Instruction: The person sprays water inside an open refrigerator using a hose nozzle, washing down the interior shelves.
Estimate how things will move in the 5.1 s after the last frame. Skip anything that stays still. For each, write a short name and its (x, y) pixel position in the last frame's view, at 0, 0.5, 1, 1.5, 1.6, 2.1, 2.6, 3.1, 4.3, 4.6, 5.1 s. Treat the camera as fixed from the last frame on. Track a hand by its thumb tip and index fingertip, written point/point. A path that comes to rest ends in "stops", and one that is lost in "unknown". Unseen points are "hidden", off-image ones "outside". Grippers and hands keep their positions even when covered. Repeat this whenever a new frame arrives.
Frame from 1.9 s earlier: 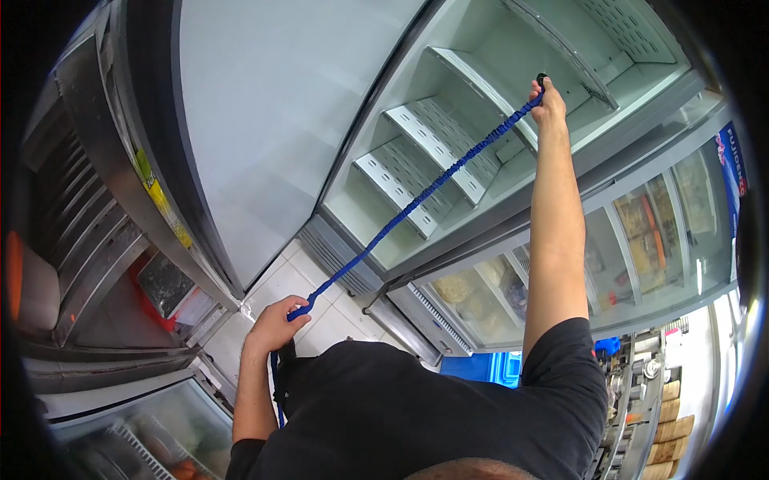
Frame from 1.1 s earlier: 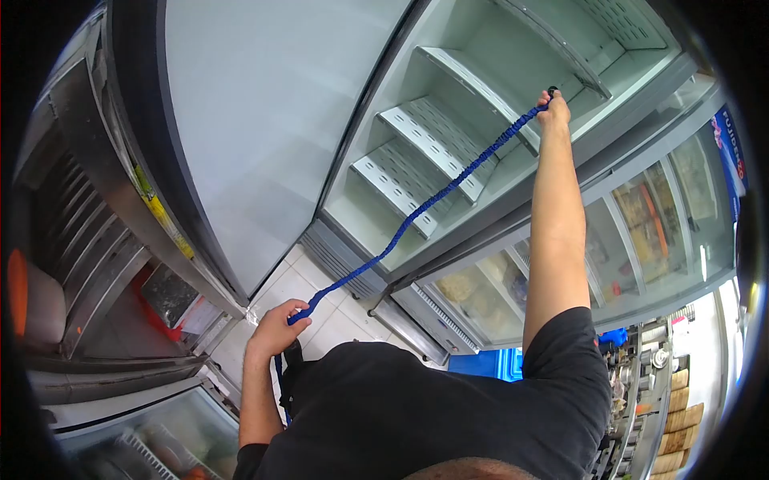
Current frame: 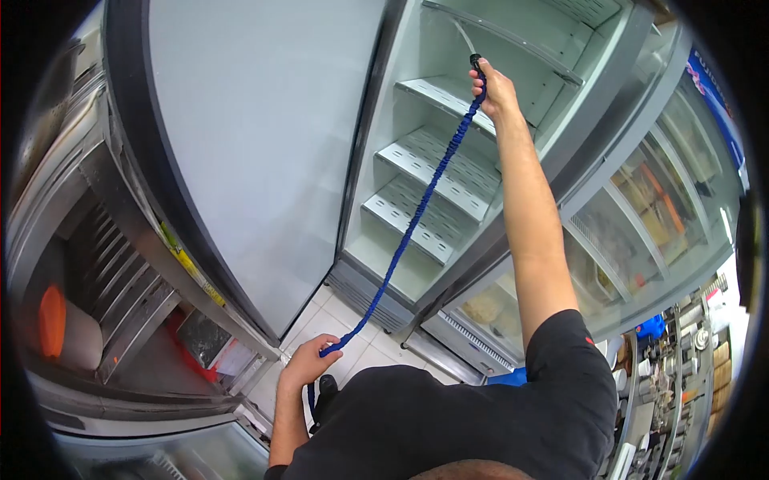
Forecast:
blue hose with black nozzle: (425, 200) (458, 207) (457, 213) (427, 223) (419, 224) (432, 230) stops
left hand: (341, 355)/(337, 343) (337, 351)/(334, 339) (335, 354)/(331, 342) (330, 352)/(327, 340) (328, 351)/(326, 339) (322, 351)/(320, 338) (331, 354)/(329, 341) (342, 353)/(339, 340) (348, 350)/(343, 337) stops
right hand: (480, 60)/(475, 67) (552, 97)/(545, 99) (558, 94)/(552, 94) (538, 118)/(529, 117) (532, 131)/(523, 129) (522, 147)/(513, 141) (518, 134)/(510, 131) (517, 133)/(511, 133) (521, 135)/(516, 135) (520, 132)/(514, 132) (499, 116)/(494, 119)

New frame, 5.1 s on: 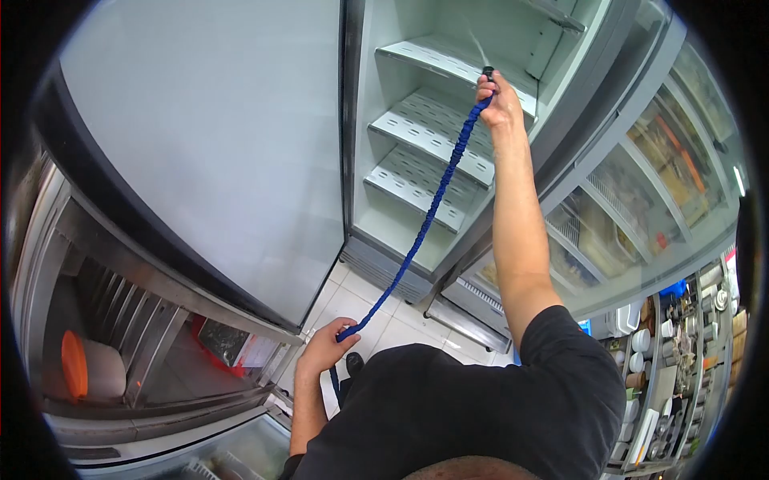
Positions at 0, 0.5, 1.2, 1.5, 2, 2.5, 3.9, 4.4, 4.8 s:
blue hose with black nozzle: (436, 202) (434, 194) (408, 210) (416, 213) (436, 219) (463, 232) (459, 237) (427, 259) (417, 264)
right hand: (494, 71)/(489, 74) (484, 61)/(476, 66) (433, 98)/(432, 107) (446, 100)/(442, 109) (479, 98)/(482, 105) (507, 92)/(518, 94) (541, 59)/(552, 53) (457, 146)/(465, 150) (451, 164)/(447, 171)

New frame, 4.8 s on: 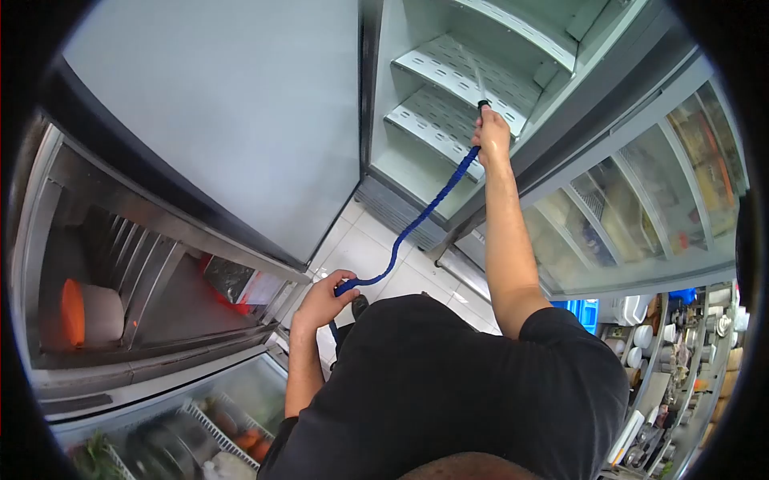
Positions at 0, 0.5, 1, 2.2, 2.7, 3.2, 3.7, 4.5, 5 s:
blue hose with black nozzle: (431, 206) (444, 216) (460, 226) (446, 222) (445, 226) (446, 227) (442, 224) (429, 202) (425, 202)
left hand: (358, 293)/(353, 279) (366, 299)/(360, 284) (386, 296)/(379, 280) (388, 285)/(379, 270) (389, 286)/(380, 269) (390, 286)/(382, 269) (390, 286)/(382, 270) (377, 287)/(369, 273) (377, 288)/(369, 273)
right hand: (478, 106)/(473, 113) (471, 116)/(463, 117) (464, 133)/(461, 144) (457, 132)/(452, 138) (456, 132)/(452, 140) (463, 133)/(457, 139) (463, 133)/(458, 143) (476, 118)/(473, 121) (483, 123)/(480, 129)

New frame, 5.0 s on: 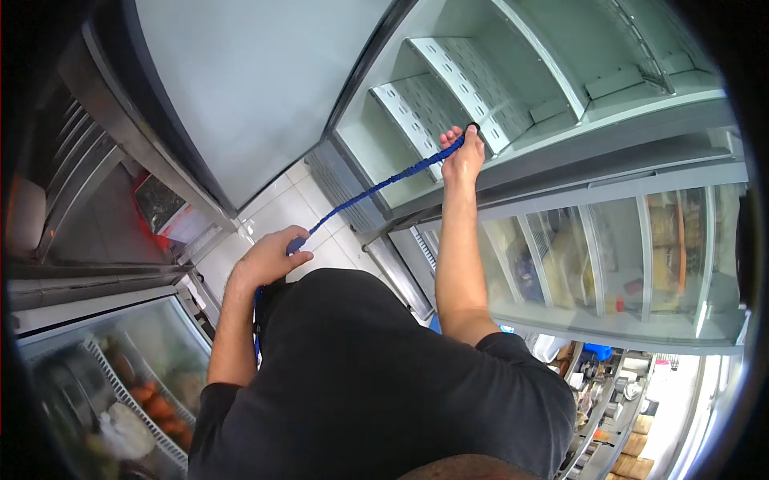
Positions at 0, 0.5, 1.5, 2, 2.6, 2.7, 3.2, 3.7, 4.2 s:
blue hose with black nozzle: (387, 182) (391, 188) (381, 172) (383, 181) (387, 181) (386, 180) (389, 173) (404, 177) (400, 180)
left hand: (310, 256)/(305, 238) (303, 252)/(297, 236) (294, 242)/(291, 228) (291, 244)/(287, 228) (289, 245)/(285, 231) (289, 246)/(286, 231) (290, 243)/(287, 226) stops
right hand: (473, 129)/(467, 133) (495, 136)/(486, 137) (492, 137)/(482, 138) (500, 133)/(491, 133) (503, 126)/(492, 125) (506, 130)/(495, 127) (509, 126)/(507, 129) stops

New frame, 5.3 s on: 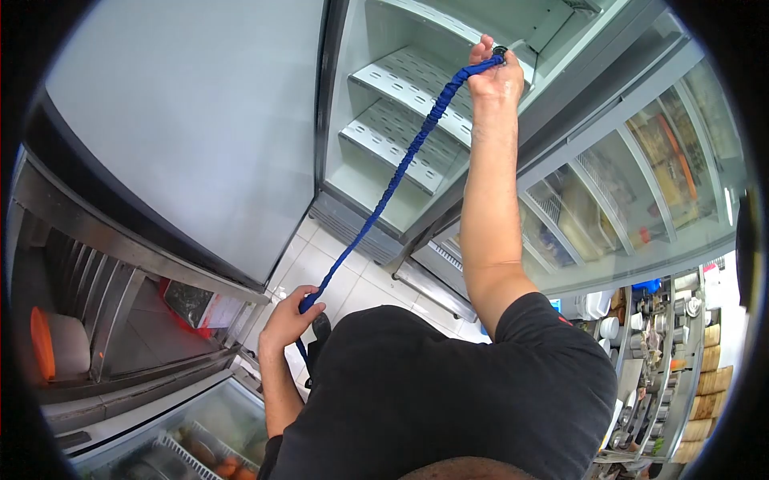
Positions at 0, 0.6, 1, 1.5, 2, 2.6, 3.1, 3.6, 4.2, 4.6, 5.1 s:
blue hose with black nozzle: (405, 166) (418, 157) (417, 147) (419, 138) (426, 133) (415, 145) (395, 139) (391, 153) (369, 204) stops
right hand: (511, 57)/(497, 49) (522, 54)/(506, 48) (544, 27)/(526, 19) (541, 22)/(523, 13) (541, 23)/(526, 19) (522, 19)/(506, 16) (475, 2)/(459, 4) (475, 9)/(456, 9) (418, 91)/(410, 97) (402, 105)/(397, 113) (399, 109)/(394, 117)

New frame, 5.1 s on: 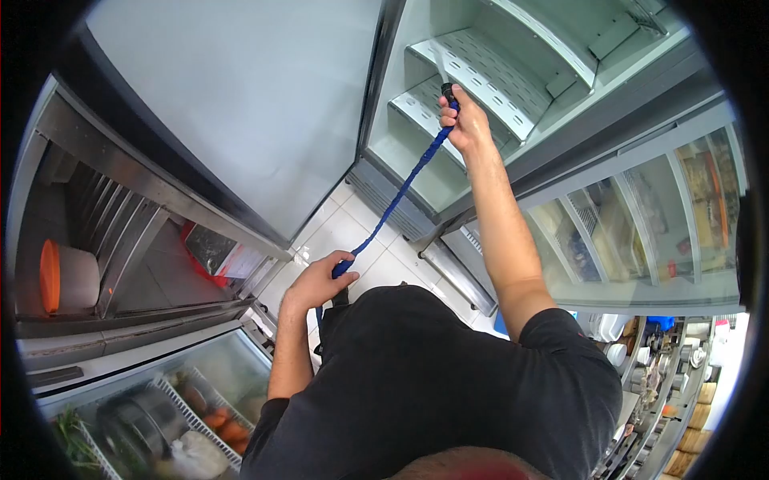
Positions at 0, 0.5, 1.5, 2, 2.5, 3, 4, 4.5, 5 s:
blue hose with black nozzle: (410, 180) (416, 176) (428, 180) (429, 189) (414, 186) (409, 185) (421, 187) (412, 190) (416, 200)
left hand: (357, 277)/(349, 260) (358, 276)/(351, 259) (351, 265)/(345, 249) (352, 267)/(347, 251) (343, 269)/(338, 255) (335, 269)/(330, 255) (341, 266)/(337, 250) stops
right hand: (456, 86)/(450, 93) (482, 81)/(474, 86) (527, 106)/(517, 106) (525, 110)/(515, 111) (529, 115)/(519, 114) (526, 108)/(517, 111) (537, 108)/(528, 109) (513, 124)/(506, 126) (516, 127)/(510, 129)

